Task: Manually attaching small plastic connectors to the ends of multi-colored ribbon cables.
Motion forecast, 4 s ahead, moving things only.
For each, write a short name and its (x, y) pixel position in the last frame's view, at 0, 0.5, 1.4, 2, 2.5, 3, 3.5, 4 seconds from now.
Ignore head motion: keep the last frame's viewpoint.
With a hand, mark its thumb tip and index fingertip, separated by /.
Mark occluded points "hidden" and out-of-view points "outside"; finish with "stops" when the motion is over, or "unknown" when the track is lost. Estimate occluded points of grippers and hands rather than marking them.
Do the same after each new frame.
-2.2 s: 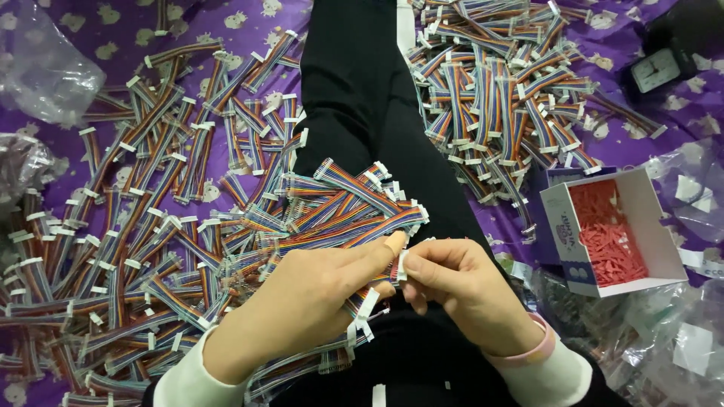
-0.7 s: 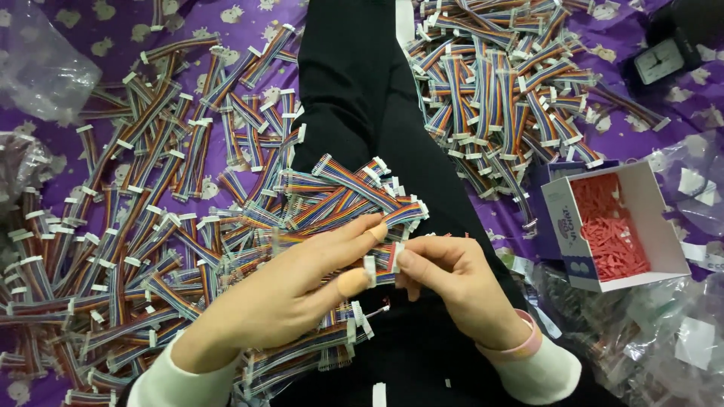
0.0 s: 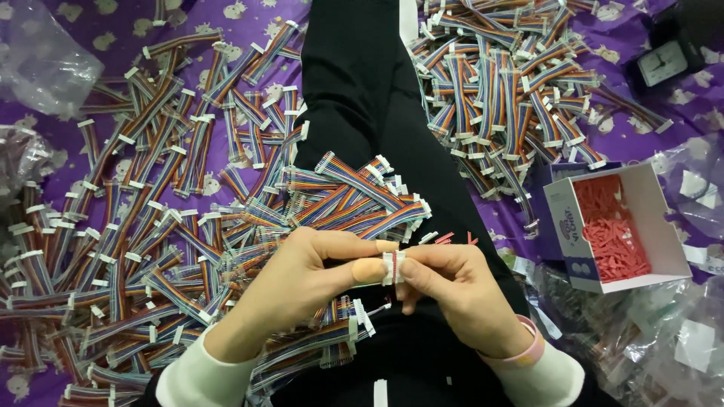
rainbow ribbon cable with white connector: (371, 266) (374, 268) (361, 281) (360, 284) (367, 279) (370, 267) (373, 268) (328, 231)
rainbow ribbon cable with white connector: (396, 268) (395, 271) (390, 268) (391, 272) (393, 265) (394, 264) (395, 269) (487, 82)
left hand: (386, 270)/(396, 248) (388, 272)/(397, 255) (349, 290)/(393, 254) (370, 292)/(398, 255) (375, 285)/(400, 246) (382, 322)/(400, 235) (388, 280)/(399, 252) (348, 254)/(352, 219)
right hand: (407, 269)/(388, 271) (396, 274)/(383, 280) (406, 267)/(396, 280) (407, 274)/(395, 283) (411, 261)/(396, 274) (415, 256)/(400, 269) (401, 274)/(386, 279) (523, 142)/(508, 135)

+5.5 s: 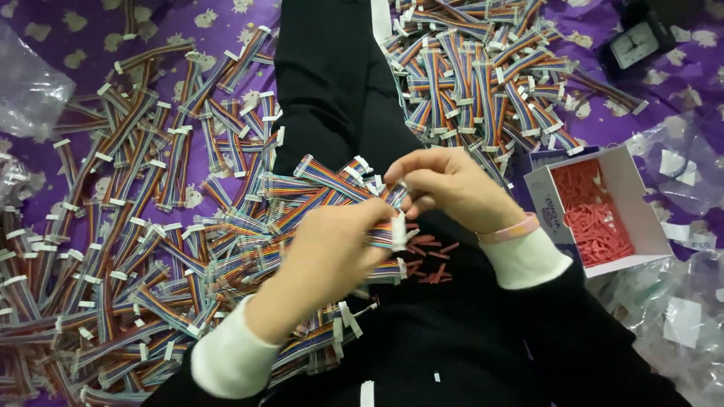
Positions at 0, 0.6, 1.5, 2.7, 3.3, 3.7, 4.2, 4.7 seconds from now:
rainbow ribbon cable with white connector: (380, 234) (365, 242) (331, 260) (344, 280) (337, 278) (334, 270) stops
rainbow ribbon cable with white connector: (391, 198) (389, 244) (369, 300) (368, 254) stops
small red plastic strip: hidden (394, 214) (389, 236) (385, 250) (389, 249) hidden hidden hidden
left hand: (387, 245)/(389, 225) (385, 230)/(381, 213) (385, 263)/(388, 225) (373, 273)/(389, 238) (380, 276)/(388, 230) (376, 273)/(383, 230) (376, 275)/(388, 230) (379, 273)/(389, 226)
right hand: (410, 181)/(392, 176) (405, 223)/(392, 234) (400, 242)/(392, 255) (395, 255)/(381, 259) (403, 248)/(393, 263) (395, 253)/(382, 265) stops

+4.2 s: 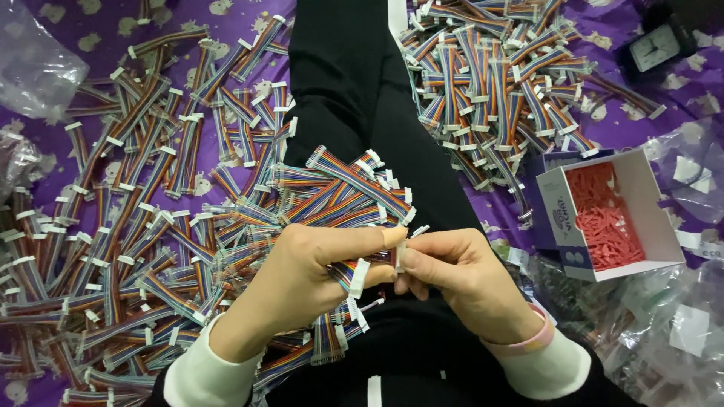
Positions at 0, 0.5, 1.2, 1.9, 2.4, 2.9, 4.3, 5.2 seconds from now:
rainbow ribbon cable with white connector: (344, 275) (344, 272) (356, 285) (353, 280) (367, 297) (350, 288) (340, 226) (376, 233)
rainbow ribbon cable with white connector: (385, 258) (382, 256) (383, 261) (383, 257) (389, 264) (383, 261) (442, 107) (446, 120)
rainbow ribbon cable with white connector: (360, 183) (360, 183) (360, 183) (360, 183) (360, 183) (360, 183) (360, 183) (428, 156)
left hand: (386, 279)/(399, 234) (390, 277)/(400, 230) (348, 277)/(401, 237) (387, 274)/(393, 231) (375, 280)/(391, 236) (390, 313)/(401, 228) (342, 224)/(355, 229) (422, 249)/(415, 241)
right hand: (407, 259)/(391, 265) (406, 256)/(393, 267) (403, 258)/(392, 271) (406, 251)/(394, 259) (403, 267)/(390, 274) (414, 257)/(400, 264) (421, 211)/(423, 206) (505, 139)/(502, 127)

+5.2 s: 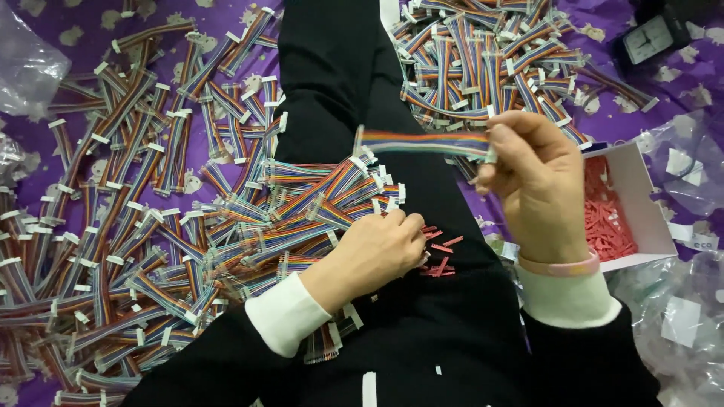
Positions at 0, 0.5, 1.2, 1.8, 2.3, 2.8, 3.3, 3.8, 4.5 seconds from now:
rainbow ribbon cable with white connector: (372, 223) (390, 227) (368, 263) (362, 270) (360, 272) (355, 275) (352, 271) (352, 265) (368, 258)
rainbow ribbon cable with white connector: (424, 142) (431, 170) (399, 248) (387, 235) (388, 241) (387, 245) (381, 248) (379, 236) (392, 254)
small red plastic strip: hidden hidden (404, 228) (397, 237) (400, 243) (397, 246) (394, 249) (396, 238) hidden
left hand: (418, 241)/(411, 234) (407, 240)/(417, 221) (364, 258)/(413, 209) (366, 256)/(395, 215) (380, 257)/(405, 219) (385, 260)/(407, 216) (393, 272)/(404, 224) (396, 325)/(396, 195) (384, 262)/(392, 244)
right hand: (499, 130)/(496, 118) (475, 187)/(468, 172) (422, 230)/(406, 235) (415, 242)/(402, 248) (413, 246)/(396, 252) (411, 244)/(396, 260) (408, 254)/(394, 264) (413, 236)/(401, 246) (398, 263)/(385, 265)

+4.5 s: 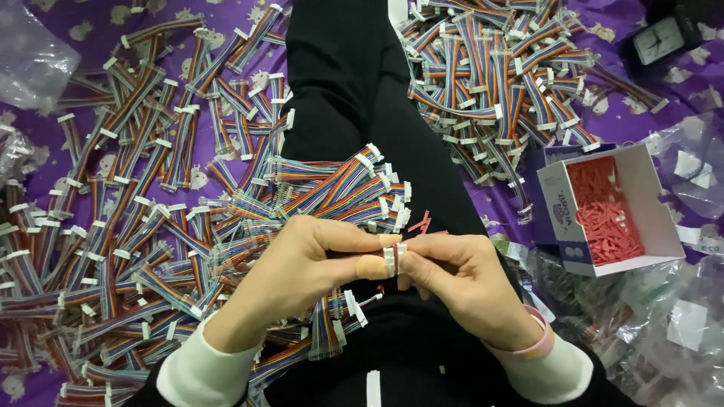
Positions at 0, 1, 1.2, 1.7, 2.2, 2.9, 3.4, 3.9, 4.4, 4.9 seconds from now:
rainbow ribbon cable with white connector: (373, 260) (372, 251) (356, 241) (331, 236) (348, 253) (413, 226) (463, 205) (407, 257) (382, 256) (385, 273)
rainbow ribbon cable with white connector: (399, 258) (394, 253) (365, 266) (494, 26) hidden hidden hidden hidden hidden hidden
rainbow ribbon cable with white connector: (369, 265) (369, 265) (369, 265) (369, 265) (370, 264) (388, 302) (406, 286) (412, 303) (434, 271) (418, 262)
small red plastic strip: hidden hidden hidden hidden hidden hidden hidden (439, 232) (434, 239) (427, 260)
left hand: (390, 265)/(399, 246) (384, 260)/(393, 233) (366, 251)/(384, 227) (341, 254)/(344, 241) (335, 259)/(351, 245) (472, 225)/(463, 225) (453, 213)/(469, 201) (454, 265)/(469, 216) (424, 268)/(431, 240) (418, 273)/(426, 251)
right hand: (404, 265)/(390, 267) (403, 254)/(384, 260) (404, 259)/(387, 263) (437, 206)/(431, 199) (396, 302)/(392, 295) (424, 300)/(417, 293) (453, 254)/(436, 251) (468, 239)/(444, 246) (451, 243)/(425, 244) (436, 264)/(417, 268)

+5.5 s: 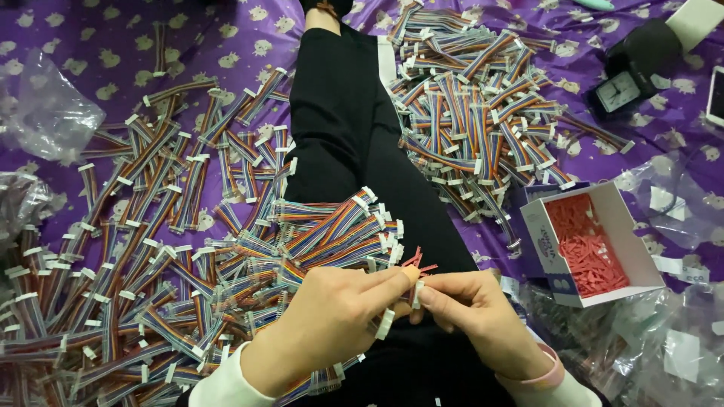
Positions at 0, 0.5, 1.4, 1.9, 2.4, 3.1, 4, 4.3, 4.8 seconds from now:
rainbow ribbon cable with white connector: (377, 321) (372, 323) (370, 292) (379, 297) (344, 295) (370, 317) (434, 271) (384, 249) (385, 277)
rainbow ribbon cable with white connector: (407, 296) (400, 300) (398, 292) (397, 301) (482, 121) hidden hidden hidden hidden
rainbow ribbon cable with white connector: hidden hidden hidden hidden hidden (383, 297) (466, 310) (409, 308) (393, 383)
left hand: (390, 301)/(417, 275) (382, 309)/(414, 278) (387, 302)/(398, 277) (393, 308)/(403, 287) (352, 308)/(365, 282) (367, 310)/(359, 304) (442, 276)/(427, 264) (424, 268)/(436, 257) (424, 292)/(431, 289)
right hand: (423, 296)/(405, 303) (416, 298)/(402, 310) (409, 296)/(393, 293) (404, 304)/(386, 301) (528, 183)/(518, 162) (454, 251)/(437, 259) (544, 267)/(531, 256) (462, 276)/(447, 274) (452, 297)/(435, 310)

